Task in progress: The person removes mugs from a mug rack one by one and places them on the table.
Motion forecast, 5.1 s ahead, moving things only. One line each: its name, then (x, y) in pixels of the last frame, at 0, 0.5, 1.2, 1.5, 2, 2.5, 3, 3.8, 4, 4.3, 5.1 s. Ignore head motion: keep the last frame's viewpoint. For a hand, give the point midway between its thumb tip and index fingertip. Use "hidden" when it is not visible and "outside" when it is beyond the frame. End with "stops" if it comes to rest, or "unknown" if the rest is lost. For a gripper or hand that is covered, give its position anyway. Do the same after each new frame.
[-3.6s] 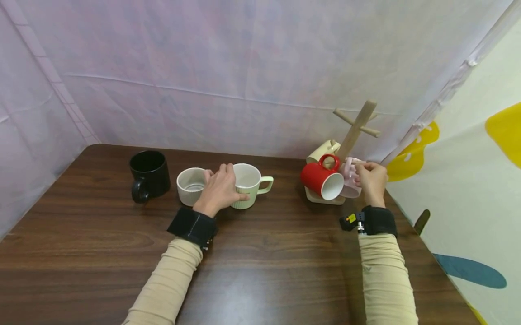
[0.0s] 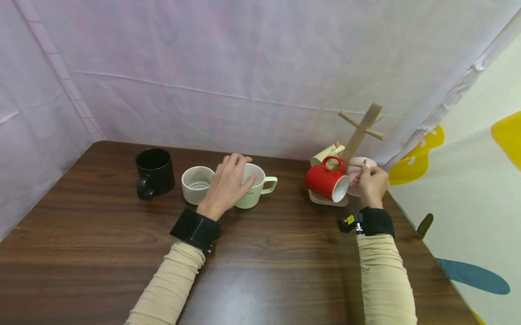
pink mug: (359, 175) (363, 175) (366, 175) (369, 174) (374, 174) (375, 175) (378, 179) (385, 184) (386, 184) (387, 181) (393, 176)
left hand: (251, 168) (253, 178) (258, 184) stops
right hand: (360, 168) (362, 169) (365, 170) (368, 170) (374, 170) (374, 173) (378, 179) (388, 186) (388, 186) (391, 184) (397, 183)

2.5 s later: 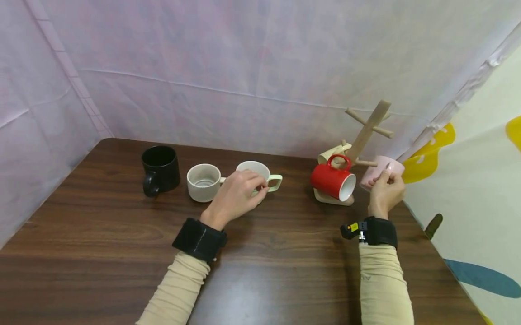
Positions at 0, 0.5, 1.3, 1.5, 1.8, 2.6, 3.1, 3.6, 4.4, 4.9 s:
pink mug: (382, 174) (385, 178) (393, 184) (393, 183) (395, 180) (401, 175) (400, 171) (396, 167) (387, 163) (379, 161)
left hand: (264, 188) (264, 188) (264, 188) (263, 187) (263, 187) (262, 185) (260, 182) (258, 182) (255, 179) (253, 177)
right hand: (381, 172) (385, 178) (395, 185) (396, 185) (398, 183) (405, 182) (405, 180) (403, 177) (401, 174) (395, 173)

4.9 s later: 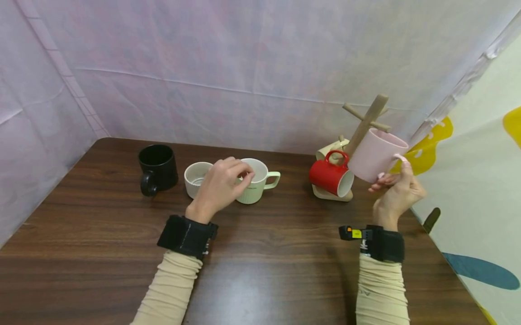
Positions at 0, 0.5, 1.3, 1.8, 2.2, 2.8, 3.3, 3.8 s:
pink mug: (377, 156) (365, 153) (349, 151) (334, 151) (326, 152) (310, 156) (299, 159) (289, 163)
left hand: (250, 175) (248, 173) (245, 169) stops
right hand: (392, 168) (382, 167) (369, 167) (356, 168) (348, 168) (334, 170) (324, 173) (317, 176)

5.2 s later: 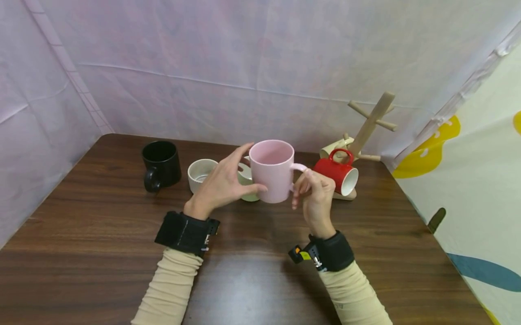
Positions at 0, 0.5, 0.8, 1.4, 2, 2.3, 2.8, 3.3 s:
pink mug: (272, 172) (266, 174) (264, 175) (259, 176) (258, 176) (257, 176) (251, 172) (239, 169)
left hand: (259, 167) (260, 167) (259, 168) (256, 170) (255, 170) (254, 170) (250, 167) (238, 164)
right hand: (301, 183) (297, 185) (295, 187) (288, 188) (288, 189) (287, 187) (293, 172) (311, 165)

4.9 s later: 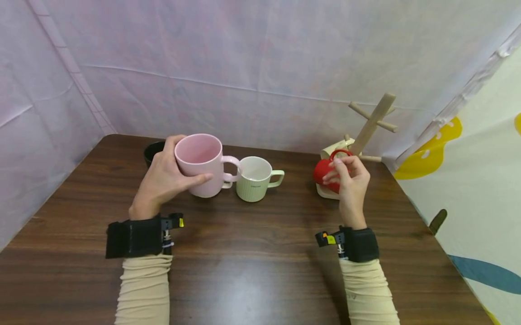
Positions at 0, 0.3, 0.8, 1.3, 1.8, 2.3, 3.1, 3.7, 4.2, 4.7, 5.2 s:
pink mug: (201, 165) (192, 164) (187, 165) (176, 166) (172, 169) (165, 170) (157, 174) (152, 176) (144, 181) (141, 188) (139, 192)
left hand: (198, 158) (191, 157) (184, 159) (173, 159) (170, 161) (163, 163) (154, 166) (149, 169) (142, 171) (137, 178) (135, 181)
right hand: (334, 160) (335, 160) (337, 160) (338, 160) (339, 160) (340, 160) (341, 160) (345, 159) (349, 159) stops

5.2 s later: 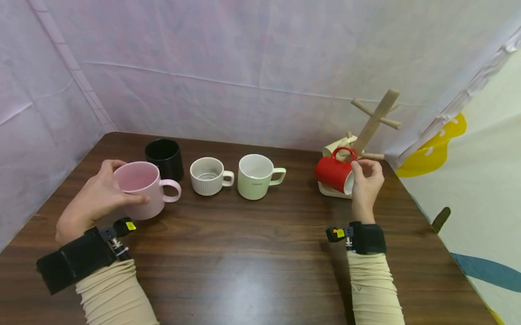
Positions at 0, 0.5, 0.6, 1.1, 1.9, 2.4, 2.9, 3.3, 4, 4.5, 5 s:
left hand: (135, 180) (136, 182) (135, 183) (134, 186) (132, 190) unknown
right hand: (353, 161) (355, 163) (354, 163) (349, 166) (346, 170) stops

